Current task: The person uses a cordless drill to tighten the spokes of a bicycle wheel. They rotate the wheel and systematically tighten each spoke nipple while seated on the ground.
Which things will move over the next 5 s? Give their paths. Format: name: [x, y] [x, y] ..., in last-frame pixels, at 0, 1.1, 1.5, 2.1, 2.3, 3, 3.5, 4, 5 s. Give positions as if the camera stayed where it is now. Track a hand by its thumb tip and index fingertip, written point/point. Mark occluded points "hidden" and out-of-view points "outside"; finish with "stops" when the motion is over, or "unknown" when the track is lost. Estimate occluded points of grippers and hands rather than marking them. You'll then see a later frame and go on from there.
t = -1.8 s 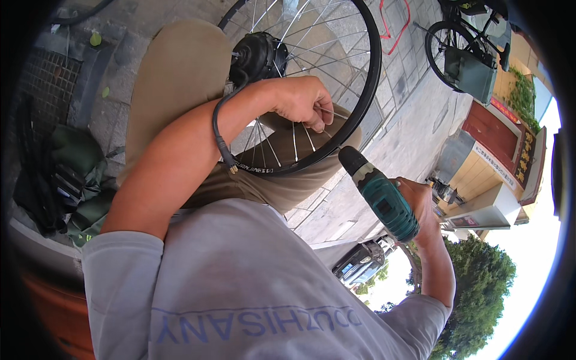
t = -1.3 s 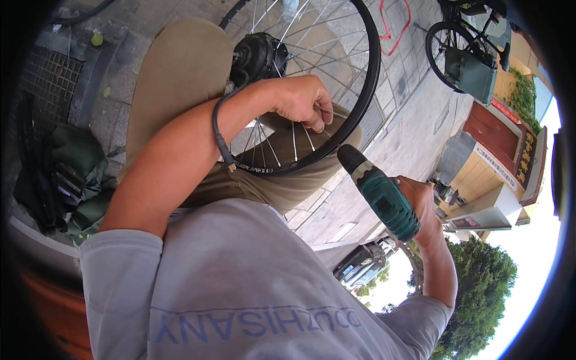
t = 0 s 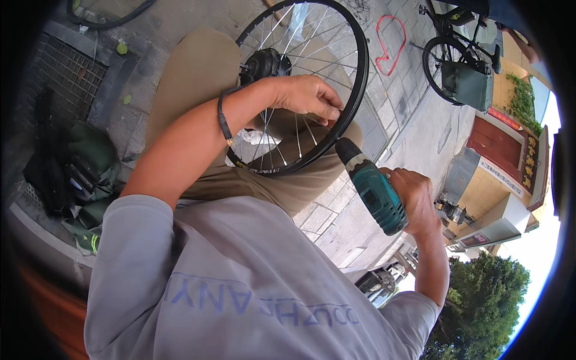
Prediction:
teal cordless drill: [375, 190] [361, 179] [367, 182] [397, 178] [400, 176] [402, 177] [400, 178] [401, 177] [385, 170]
left hand: [334, 117]/[339, 116] [307, 111]/[310, 110] [308, 112]/[308, 114] [319, 122]/[315, 129] [323, 123]/[320, 131] [327, 127]/[324, 133] [327, 129]/[324, 134] [328, 128]/[325, 134] [355, 77]/[343, 73]
right hand: [380, 198]/[382, 173] [363, 197]/[369, 179] [378, 184]/[381, 164] [399, 171]/[399, 155] [401, 175]/[401, 163] [401, 177]/[401, 165] [401, 177]/[401, 168] [400, 177]/[400, 164] [397, 178]/[396, 156]

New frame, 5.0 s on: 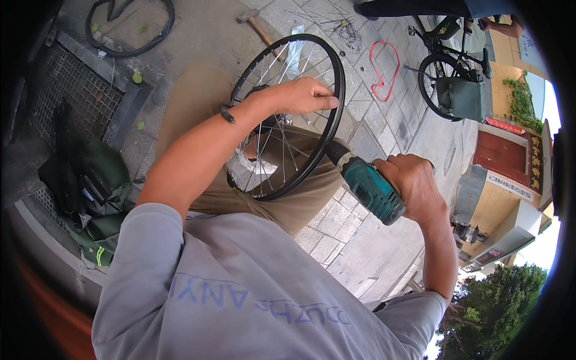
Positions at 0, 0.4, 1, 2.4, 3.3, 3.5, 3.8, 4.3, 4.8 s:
teal cordless drill: [370, 185] [333, 225] [330, 207] [360, 209] [366, 212] [366, 212] [369, 204] [353, 204] [320, 230]
left hand: [338, 103]/[331, 102] [315, 135]/[311, 124] [293, 139]/[303, 135] [309, 150]/[312, 146] [310, 154]/[313, 153] [310, 153]/[313, 153] [307, 149]/[313, 147] [320, 121]/[323, 113] [302, 145]/[309, 143]
right hand: [383, 192]/[379, 171] [352, 222]/[351, 208] [333, 219]/[341, 200] [379, 201]/[379, 188] [378, 206]/[380, 196] [378, 205]/[379, 194] [382, 200]/[379, 185] [373, 205]/[370, 189] [337, 232]/[337, 214]

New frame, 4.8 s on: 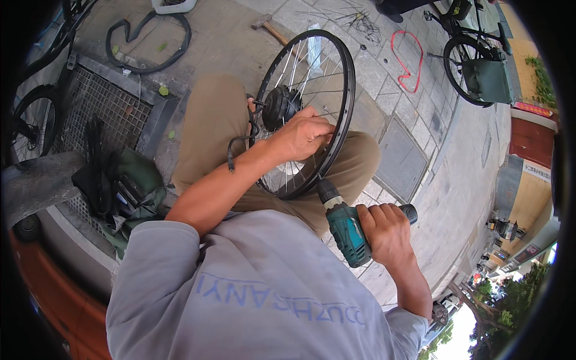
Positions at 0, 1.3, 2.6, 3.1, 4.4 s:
teal cordless drill: [347, 226] [350, 219] [366, 226] [372, 228] [376, 227]
left hand: [324, 140]/[331, 137] [310, 135]/[318, 129] [329, 144]/[340, 146] stops
right hand: [364, 228]/[363, 208] [347, 231]/[358, 220] [344, 230]/[343, 233] [347, 238]/[346, 237] [349, 237]/[349, 234]

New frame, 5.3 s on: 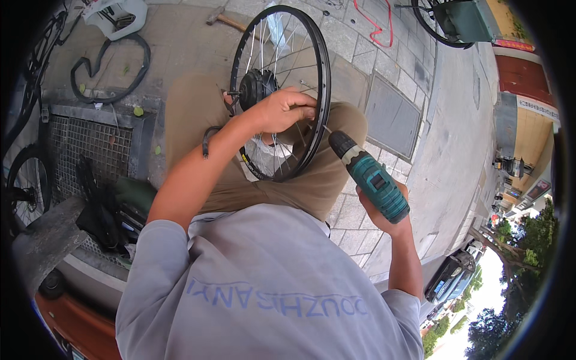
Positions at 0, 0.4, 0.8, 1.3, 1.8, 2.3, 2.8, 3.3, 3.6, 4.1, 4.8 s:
teal cordless drill: [372, 180] [365, 166] [359, 167] [387, 139] [400, 142] [398, 148] [398, 148] [397, 150] [398, 152] [389, 142] [382, 114]
black bicycle wheel with hub motor: [277, 93] [277, 92] [276, 91] [281, 90] [282, 95] [286, 96] [285, 95] [285, 94] [285, 94] [279, 92] [266, 90]
left hand: [310, 113]/[316, 108] [297, 113]/[305, 109] [293, 113]/[302, 111] [312, 120]/[316, 116] [311, 124]/[327, 119] [317, 126]/[327, 121] [316, 125]/[326, 121] [317, 127]/[327, 121] [316, 126]/[326, 120] [307, 121]/[317, 117] [291, 102]/[285, 81]
right hand: [361, 196]/[364, 184] [356, 183]/[360, 172] [373, 173]/[373, 151] [402, 120]/[400, 114] [407, 131]/[403, 118] [406, 139]/[405, 129] [406, 140]/[405, 128] [407, 139]/[403, 129] [408, 140]/[403, 128] [402, 123]/[393, 111] [400, 103]/[392, 87]

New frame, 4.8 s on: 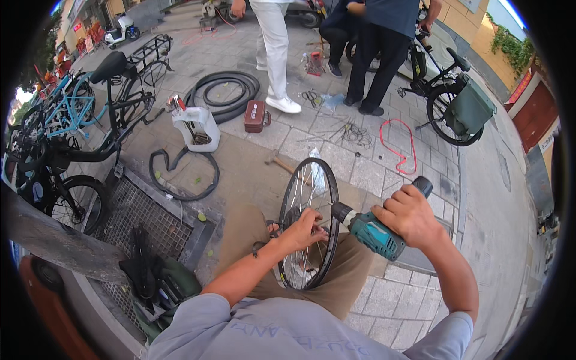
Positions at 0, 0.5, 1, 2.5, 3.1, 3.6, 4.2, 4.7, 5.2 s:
teal cordless drill: [375, 232] [366, 239] [378, 239] [373, 237] [370, 238] [375, 237] [375, 254] [374, 262] [394, 260]
black bicycle wheel with hub motor: [306, 223] [309, 224] [307, 223] [295, 220] [295, 218] [295, 220] [299, 221] [299, 221] [310, 221]
left hand: [323, 233]/[320, 217] [320, 235]/[324, 221] [318, 238]/[318, 223] [303, 249]/[301, 239] [305, 254]/[303, 238] [305, 252]/[304, 234] [311, 234]/[318, 229] [308, 236]/[319, 229] [326, 234]/[342, 231]
right hand: [389, 221]/[380, 212] [348, 248]/[347, 239] [372, 248]/[365, 240] [365, 249]/[357, 241] [364, 252]/[354, 244] [371, 250]/[361, 243] [359, 269]/[357, 257] [358, 276]/[358, 263] [383, 276]/[380, 270]

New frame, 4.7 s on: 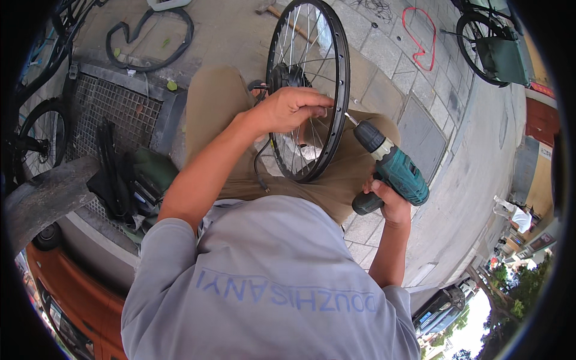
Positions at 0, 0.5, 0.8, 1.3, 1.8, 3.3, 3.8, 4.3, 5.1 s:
teal cordless drill: [396, 170] [416, 174] [421, 178] [422, 182] [421, 174] [430, 161] [437, 163] [434, 166] [438, 162]
black bicycle wheel with hub motor: [304, 89] [318, 91] stops
left hand: [315, 112]/[331, 105] [340, 113]/[362, 114] [348, 113]/[367, 94] [337, 116]/[359, 89] [324, 104]/[349, 90] [332, 115]/[354, 92] [337, 119]/[359, 93] [348, 125]/[354, 89] [352, 124]/[353, 125]
right hand: [375, 184]/[376, 164] [400, 190]/[395, 177] [404, 195]/[400, 182] [403, 199]/[401, 186] [401, 190]/[401, 174] [418, 179]/[416, 171] [425, 180]/[422, 172] [424, 182]/[423, 175] [431, 179]/[430, 169]

